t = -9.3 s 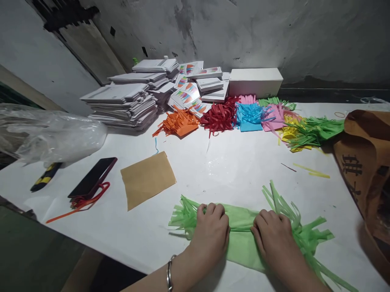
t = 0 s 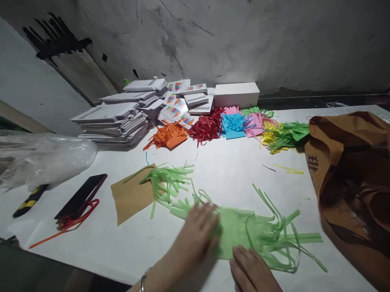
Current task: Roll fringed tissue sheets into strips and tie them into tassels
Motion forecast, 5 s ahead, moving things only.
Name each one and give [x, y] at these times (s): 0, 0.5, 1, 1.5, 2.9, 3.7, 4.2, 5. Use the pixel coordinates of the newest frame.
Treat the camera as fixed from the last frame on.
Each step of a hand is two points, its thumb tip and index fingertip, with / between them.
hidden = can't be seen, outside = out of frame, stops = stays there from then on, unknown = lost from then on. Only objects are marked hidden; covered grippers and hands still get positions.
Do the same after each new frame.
light green fringed tissue sheet: [233, 231] [244, 237] [237, 237] [237, 241] [235, 242] [232, 238] [236, 241] [228, 238]
left hand: [213, 229]/[219, 212] [228, 257]/[238, 242] [224, 253]/[233, 256] [222, 256]/[230, 262] [226, 245]/[229, 249] [223, 238]/[225, 239] [217, 240]/[220, 248] [223, 237]/[225, 243]
right hand: [241, 274]/[229, 263] [318, 251]/[316, 234] [250, 266]/[243, 255] [253, 268]/[247, 268] [249, 251]/[239, 248] [239, 241]/[233, 245] [255, 237]/[251, 240] [234, 238]/[231, 249]

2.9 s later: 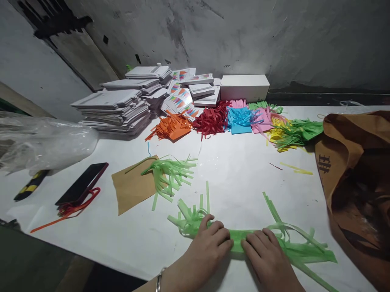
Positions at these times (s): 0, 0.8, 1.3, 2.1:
light green fringed tissue sheet: [238, 240] [235, 236] [239, 239] [231, 236]
left hand: [229, 243]/[232, 247] [226, 236]/[228, 237] [220, 238]/[223, 245] [226, 235]/[229, 241]
right hand: [255, 252]/[242, 247] [244, 240]/[237, 244] [260, 237]/[254, 240] [238, 236]/[234, 247]

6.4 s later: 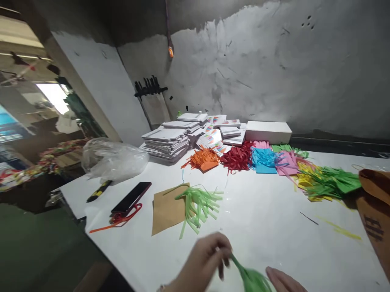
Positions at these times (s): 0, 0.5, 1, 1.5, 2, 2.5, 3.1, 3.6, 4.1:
light green fringed tissue sheet: [250, 277] [203, 201] [235, 169] stops
stack of yellow fringed tissue: [308, 180] [308, 180] [308, 180] [308, 180] [305, 174] stops
stack of green fringed tissue: [334, 183] [334, 183] [334, 183] [340, 169] [336, 173] stops
left hand: [227, 245]/[225, 251] [192, 193]/[191, 189] [291, 191]/[290, 188] [298, 176]/[293, 174] [295, 176]/[292, 176] [296, 181]/[294, 181] [299, 186]/[297, 184] [299, 185]/[297, 183] [301, 187]/[299, 186]

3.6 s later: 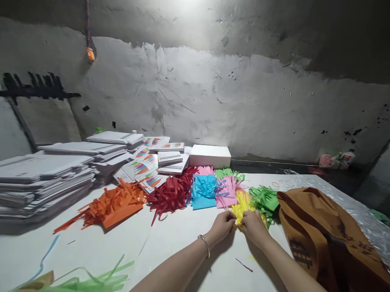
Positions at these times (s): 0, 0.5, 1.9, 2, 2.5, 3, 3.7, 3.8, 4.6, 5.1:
left hand: [239, 220]/[238, 218] [241, 223]/[240, 221] [243, 224]/[240, 225] [242, 224]/[240, 224] [243, 225]/[241, 224] [243, 225]/[241, 224] [244, 225]/[242, 224] [244, 226]/[242, 225] [245, 226]/[243, 224] [243, 231]/[247, 228]
right hand: [237, 223]/[241, 222] [239, 220]/[243, 220] [243, 223]/[245, 224] [245, 223]/[245, 219] [240, 225]/[244, 226] [242, 222]/[246, 221] [250, 223]/[256, 228] [251, 223]/[256, 226] [254, 223]/[250, 229] [253, 224]/[247, 227]

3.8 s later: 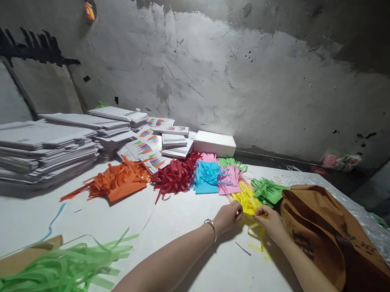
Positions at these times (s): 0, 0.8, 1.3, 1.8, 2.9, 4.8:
stack of yellow fringed tissue: [247, 201] [245, 199] [245, 199] [247, 200] [249, 202] [262, 174]
left hand: [245, 214]/[243, 213] [246, 214]/[243, 212] [244, 219]/[248, 216] [244, 215]/[246, 217] [245, 209]/[243, 209] [269, 164]/[265, 161]
right hand: [252, 212]/[256, 215] [255, 213]/[251, 217] [254, 213]/[248, 216] [255, 212]/[253, 216] [259, 222]/[253, 214] unknown

